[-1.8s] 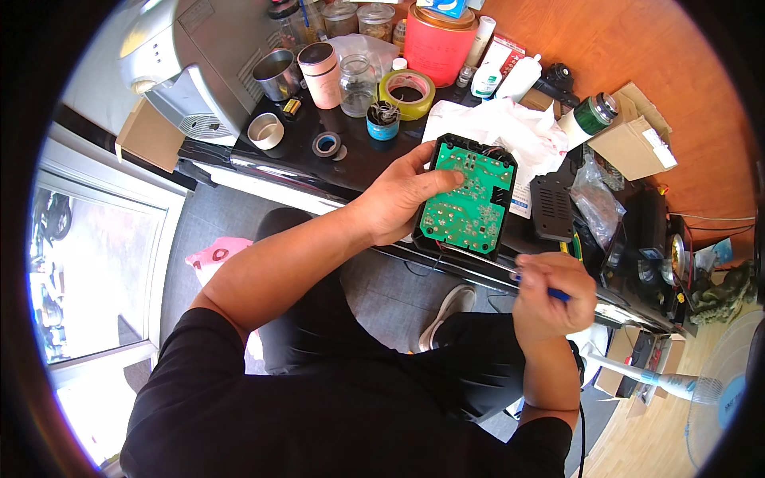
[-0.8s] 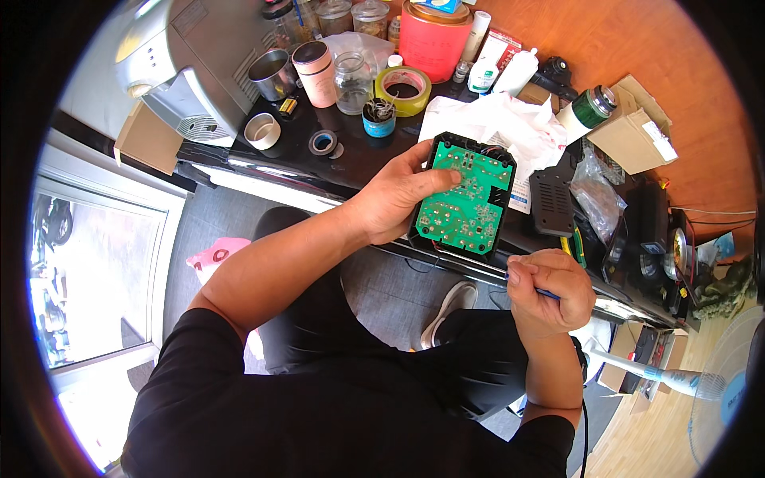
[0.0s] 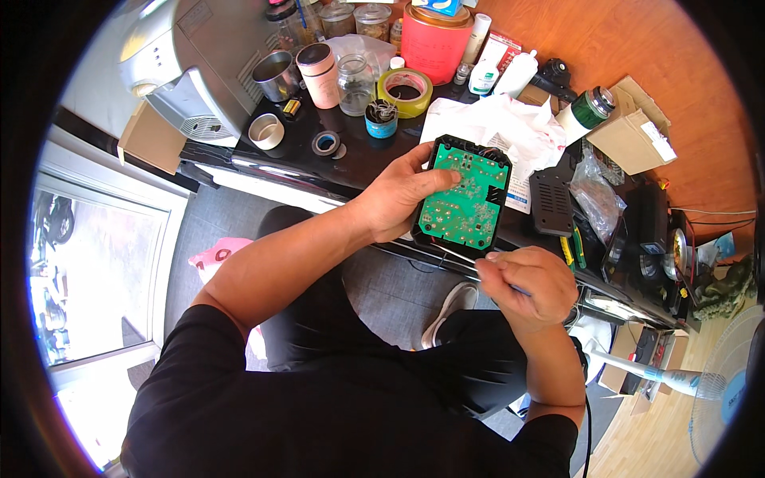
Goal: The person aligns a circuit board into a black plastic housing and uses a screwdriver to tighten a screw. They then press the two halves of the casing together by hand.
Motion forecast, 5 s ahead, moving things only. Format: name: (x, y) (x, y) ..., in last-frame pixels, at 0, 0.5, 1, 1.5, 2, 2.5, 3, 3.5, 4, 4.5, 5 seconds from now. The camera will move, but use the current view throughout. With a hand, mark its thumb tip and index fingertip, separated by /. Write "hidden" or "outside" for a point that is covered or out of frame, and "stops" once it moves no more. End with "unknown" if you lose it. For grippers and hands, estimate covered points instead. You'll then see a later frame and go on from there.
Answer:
blue-handled screwdriver: (480, 266) (491, 265) (480, 266) (463, 255) (505, 248) (542, 270) (512, 268) (496, 261) (499, 260) (499, 257) (493, 255)
left hand: (459, 176)/(463, 154) (459, 172)/(464, 152) (461, 180)/(461, 151) (465, 196)/(455, 161) (466, 182)/(463, 163) (462, 173)/(469, 164) (463, 171)/(474, 171) (460, 168)/(474, 169) stops
right hand: (472, 263)/(507, 270) (483, 264)/(518, 272) (464, 263)/(497, 270) (442, 247)/(468, 256) (472, 229)/(500, 231) (544, 261)/(579, 258) (497, 269)/(535, 265) (484, 264)/(521, 262) (486, 264)/(526, 263) (484, 262)/(525, 262) (479, 260)/(519, 264)

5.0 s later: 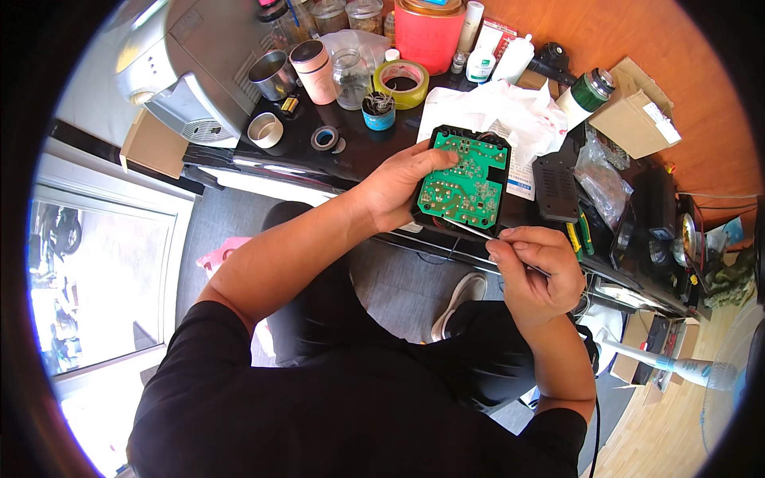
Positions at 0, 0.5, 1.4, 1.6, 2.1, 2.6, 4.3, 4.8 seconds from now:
black plastic housing with green circuit board: (463, 180) (468, 202) (453, 241) (449, 245) (448, 247) (445, 251) (435, 269) (437, 262)
blue-handled screwdriver: (495, 241) (575, 254) (545, 222) (527, 231) (531, 232) (518, 228) (485, 249) (512, 237)
left hand: (458, 153)/(471, 152) (462, 187)/(470, 146) (455, 232)/(476, 189) (453, 237)/(473, 195) (454, 239)/(476, 200) (452, 240)/(470, 209) (449, 257)/(459, 230) (448, 247)/(466, 226)
right hand: (480, 247)/(522, 250) (555, 243)/(593, 237) (511, 229)/(514, 213) (503, 237)/(510, 219) (506, 232)/(510, 220) (503, 236)/(506, 213) (486, 253)/(484, 239) (490, 244)/(493, 228)

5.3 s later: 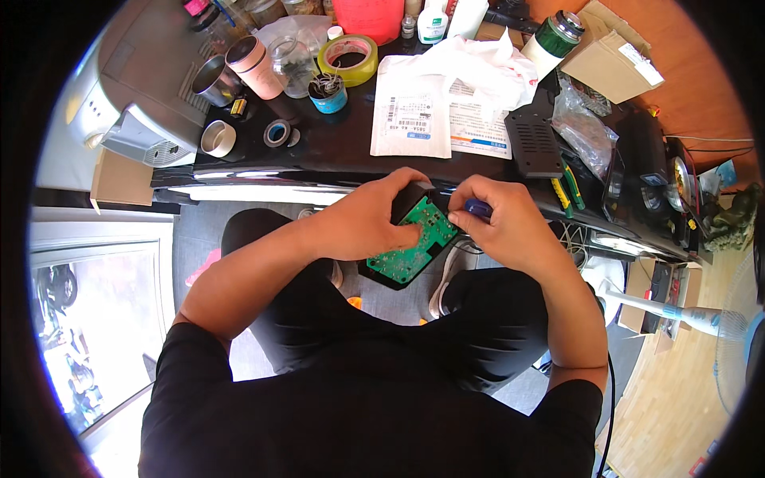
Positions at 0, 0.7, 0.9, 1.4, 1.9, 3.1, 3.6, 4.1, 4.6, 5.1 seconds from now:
black plastic housing with green circuit board: (412, 239) (405, 241) (416, 246) (416, 248) (413, 244) (424, 210) (420, 196) (421, 200) (419, 192) (419, 191)
blue-handled screwdriver: (476, 208) (472, 207) (460, 219) (477, 210) (476, 209) (502, 225) (487, 225) (468, 220) (517, 223) (502, 227)
left hand: (414, 234)/(424, 192) (412, 229)/(428, 192) (416, 238)/(432, 197) (444, 234)/(444, 203) (437, 237)/(436, 210) (428, 209)/(423, 171) (430, 210)/(428, 174) (424, 211)/(433, 184) stops
right hand: (457, 220)/(459, 208) (455, 212)/(461, 197) (456, 213)/(456, 203) (446, 216)/(461, 203) (445, 216)/(455, 207) (456, 210)/(464, 202) (452, 212)/(460, 201) (456, 218)/(460, 198) (463, 221)/(479, 201) (456, 216)/(465, 203)

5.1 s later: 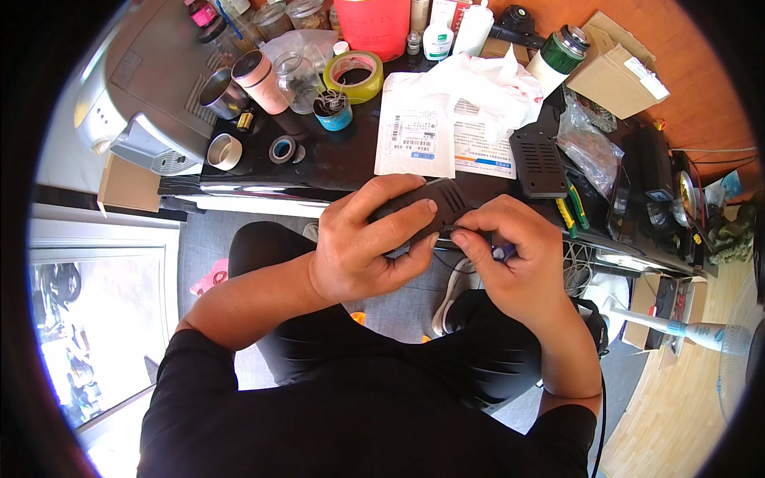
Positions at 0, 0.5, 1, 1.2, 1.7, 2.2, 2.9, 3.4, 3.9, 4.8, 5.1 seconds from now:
black plastic housing with green circuit board: (421, 215) (419, 223) (422, 254) (420, 265) (423, 271) (423, 278) (420, 259) (421, 268) (420, 280) (430, 247) (430, 247)
blue-handled screwdriver: (503, 252) (479, 262) (488, 246) (501, 229) (504, 219) (499, 217) (532, 207) (494, 212) (490, 234) (494, 257) (495, 259)
left hand: (424, 236)/(431, 208) (420, 245)/(431, 222) (426, 261)/(435, 237) (434, 241)/(439, 223) (437, 231)/(441, 218) (441, 235)/(443, 225) (430, 202)/(436, 196) (436, 219)/(440, 209) (441, 245)/(440, 211) (433, 262)/(435, 235) (431, 264)/(435, 240)
right hand: (457, 240)/(466, 228) (461, 246)/(464, 233) (461, 254)/(468, 241) (462, 237)/(466, 220) (459, 226)/(459, 221) (455, 232)/(456, 227) (491, 187)/(492, 189) (451, 216)/(455, 217) (454, 241)/(453, 232) (456, 263)/(452, 221) (455, 266)/(451, 223)

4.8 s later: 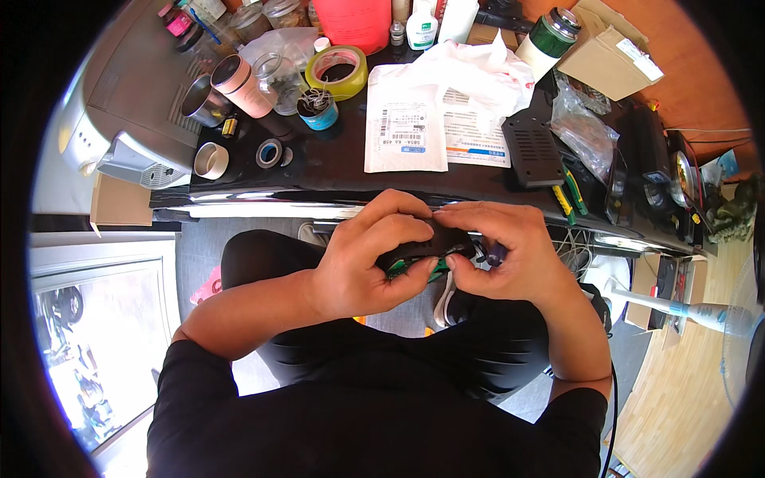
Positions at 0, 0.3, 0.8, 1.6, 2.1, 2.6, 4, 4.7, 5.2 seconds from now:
black plastic housing with green circuit board: (426, 247) (426, 247) (419, 266) (411, 263) (411, 269) (411, 244) (427, 215) (428, 193) (425, 186)
blue-handled screwdriver: (493, 253) (494, 256) (502, 216) (519, 200) (508, 201) hidden hidden hidden (540, 141)
black vented casing cover: (532, 152) (532, 152) (532, 152) (532, 152) (532, 152) (532, 152) (532, 152) (532, 139) (558, 128)
left hand: (430, 263)/(430, 235) (428, 264)/(430, 241) (426, 227)/(426, 208) (416, 205)/(417, 195) (420, 213)/(420, 202) (408, 188)/(406, 181) (419, 205)/(432, 186) (414, 178)/(435, 175) (411, 173)/(433, 166)
right hand: (453, 262)/(447, 219) (452, 265)/(446, 221) (452, 227)/(447, 205) (474, 197)/(464, 200) (468, 206)/(462, 208) (440, 222)/(456, 234) (477, 180)/(476, 203) (508, 167)/(555, 137) (547, 146)/(586, 135)

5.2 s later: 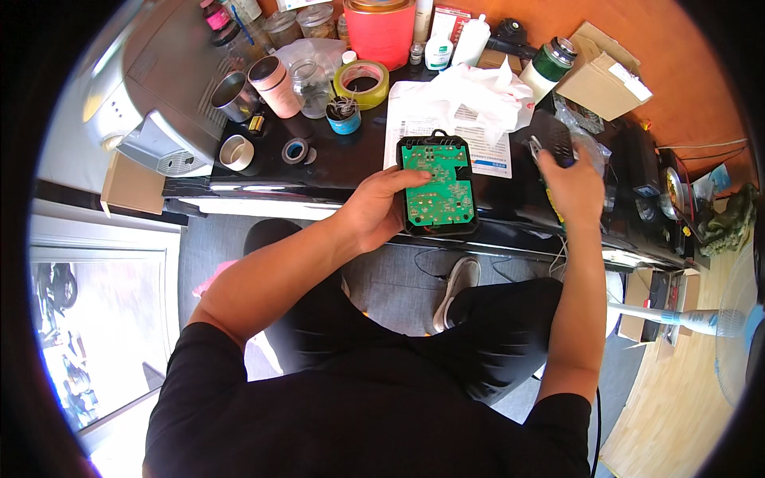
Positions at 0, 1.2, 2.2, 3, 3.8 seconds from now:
black plastic housing with green circuit board: (438, 185) (436, 166) (431, 166) (425, 169) (425, 171)
blue-handled screwdriver: (537, 153) (510, 186) (501, 174) (493, 166) (490, 162)
black vented casing cover: (552, 141) (464, 153) (450, 156) (438, 155) (440, 153)
left hand: (427, 172)/(444, 170) (440, 159)/(435, 153) (436, 163)/(428, 163) (427, 157)/(430, 161) (418, 148)/(437, 153)
right hand: (543, 156)/(578, 148) (459, 188)/(499, 149) (444, 180)/(485, 151) (432, 174)/(474, 159) (429, 175)/(473, 148)

